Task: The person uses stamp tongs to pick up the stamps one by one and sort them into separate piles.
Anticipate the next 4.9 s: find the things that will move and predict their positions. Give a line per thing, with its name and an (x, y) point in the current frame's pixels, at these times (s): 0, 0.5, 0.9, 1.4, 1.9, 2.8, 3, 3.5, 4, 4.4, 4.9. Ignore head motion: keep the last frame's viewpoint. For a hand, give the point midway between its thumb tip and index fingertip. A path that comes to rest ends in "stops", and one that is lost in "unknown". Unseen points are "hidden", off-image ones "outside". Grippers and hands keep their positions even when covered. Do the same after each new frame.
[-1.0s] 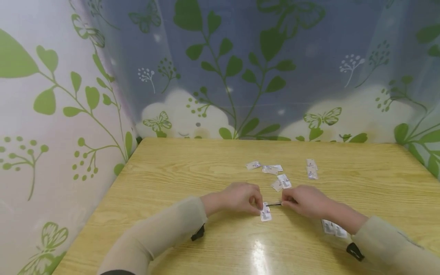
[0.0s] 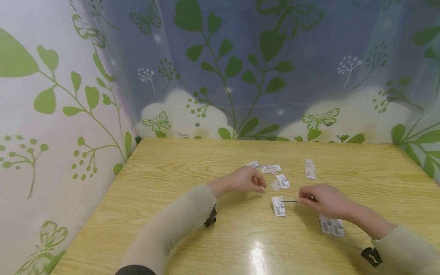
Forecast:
metal stamp tongs: (292, 201) (336, 198) (360, 207) (357, 210) (360, 210) (301, 180) (295, 181) (290, 186) (290, 185) (293, 187) (288, 186)
white printed stamp packet: (278, 206) (319, 201) (342, 210) (340, 213) stops
left hand: (262, 188) (270, 181) stops
right hand: (295, 199) (338, 197) (362, 206) (357, 209) (361, 209) (303, 181) (297, 182) (293, 186) stops

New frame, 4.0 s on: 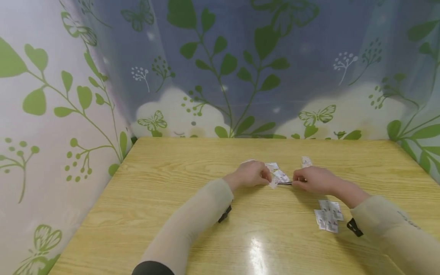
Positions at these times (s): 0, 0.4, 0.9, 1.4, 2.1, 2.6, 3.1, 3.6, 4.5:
left hand: (267, 180) (267, 182) (268, 182) (268, 183) (268, 183) (267, 182) (268, 182) (268, 182) (258, 188)

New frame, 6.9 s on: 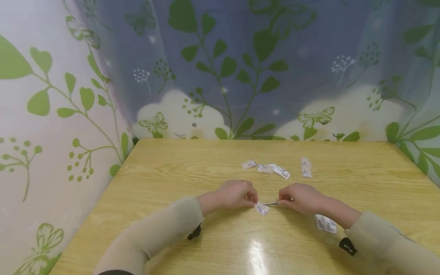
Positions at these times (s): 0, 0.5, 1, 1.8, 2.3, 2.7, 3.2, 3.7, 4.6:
metal stamp tongs: (272, 204) (271, 208) (269, 205) (296, 191) (330, 180) (331, 177) (328, 172) (329, 174) (280, 161)
translucent pinkish stamp packet: (262, 209) (258, 208) (258, 208) (282, 193) (315, 179) (319, 177) (315, 172) stops
left hand: (253, 201) (254, 202) (254, 204) (246, 169) (245, 165) stops
right hand: (276, 202) (275, 205) (273, 203) (299, 192) (333, 182) (334, 179) (327, 173) (329, 173) (282, 162)

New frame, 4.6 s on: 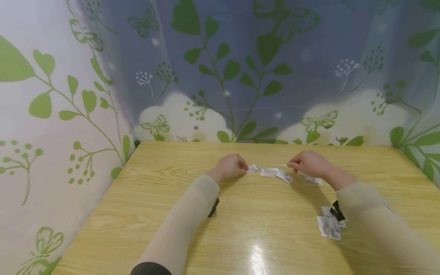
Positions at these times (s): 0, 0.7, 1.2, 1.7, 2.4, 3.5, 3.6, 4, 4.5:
metal stamp tongs: (283, 165) (266, 169) (264, 170) (263, 167) (261, 167) (272, 187) (273, 194) (271, 203) (270, 202)
translucent pinkish stamp packet: (252, 168) (253, 168) (252, 168) (251, 166) (252, 166) (258, 186) (258, 194) (259, 202) (258, 204)
left hand: (246, 170) (246, 170) (246, 170) (245, 167) (245, 167) (249, 188) (250, 194) (251, 205) (251, 206)
right hand: (285, 165) (268, 169) (270, 172) (268, 170) (266, 169) (275, 186) (275, 193) (274, 201) (274, 200)

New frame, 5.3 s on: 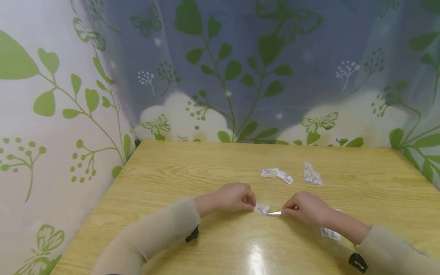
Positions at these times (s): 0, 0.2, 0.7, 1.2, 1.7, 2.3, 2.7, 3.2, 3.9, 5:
metal stamp tongs: (276, 213) (274, 210) (270, 208) (270, 209) (269, 206) (270, 206) (289, 192) (326, 178) (337, 166) hidden
translucent pinkish stamp packet: (261, 209) (261, 209) (259, 211) (260, 212) (260, 212) (260, 211) (278, 196) (314, 178) (324, 167) (318, 170)
left hand: (252, 204) (252, 204) (252, 202) (254, 206) (254, 205) (255, 204) (260, 175) (261, 170) stops
right hand: (277, 208) (275, 207) (272, 205) (271, 206) (274, 205) (276, 203) (292, 191) (328, 178) (337, 169) unknown

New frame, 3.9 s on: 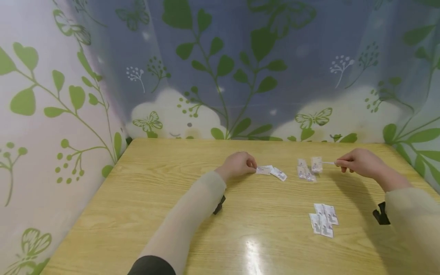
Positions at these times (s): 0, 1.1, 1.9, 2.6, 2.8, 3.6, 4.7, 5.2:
metal stamp tongs: (330, 163) hidden (279, 170) (275, 170) (275, 171) (271, 189) (264, 204) (265, 206)
translucent pinkish stamp packet: (263, 170) (263, 170) (263, 171) (263, 170) (263, 171) (255, 189) (250, 209) (250, 209)
left hand: (254, 169) (254, 168) (254, 168) (254, 168) (254, 168) (247, 182) (249, 202) (249, 202)

